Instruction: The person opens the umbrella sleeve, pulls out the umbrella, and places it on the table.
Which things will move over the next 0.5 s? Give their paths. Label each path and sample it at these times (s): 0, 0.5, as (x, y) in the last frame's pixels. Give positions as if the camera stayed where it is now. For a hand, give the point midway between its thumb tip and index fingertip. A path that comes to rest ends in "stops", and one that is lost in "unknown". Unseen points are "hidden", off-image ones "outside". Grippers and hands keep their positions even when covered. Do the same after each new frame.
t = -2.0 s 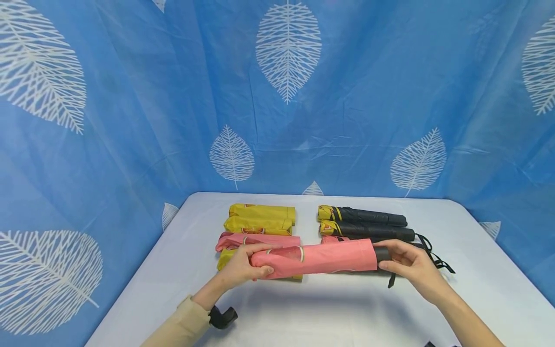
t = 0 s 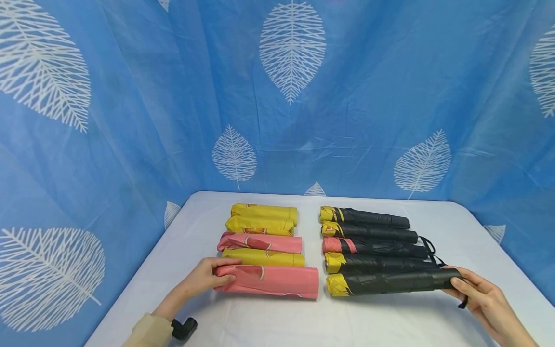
right hand: (453, 274) (440, 282)

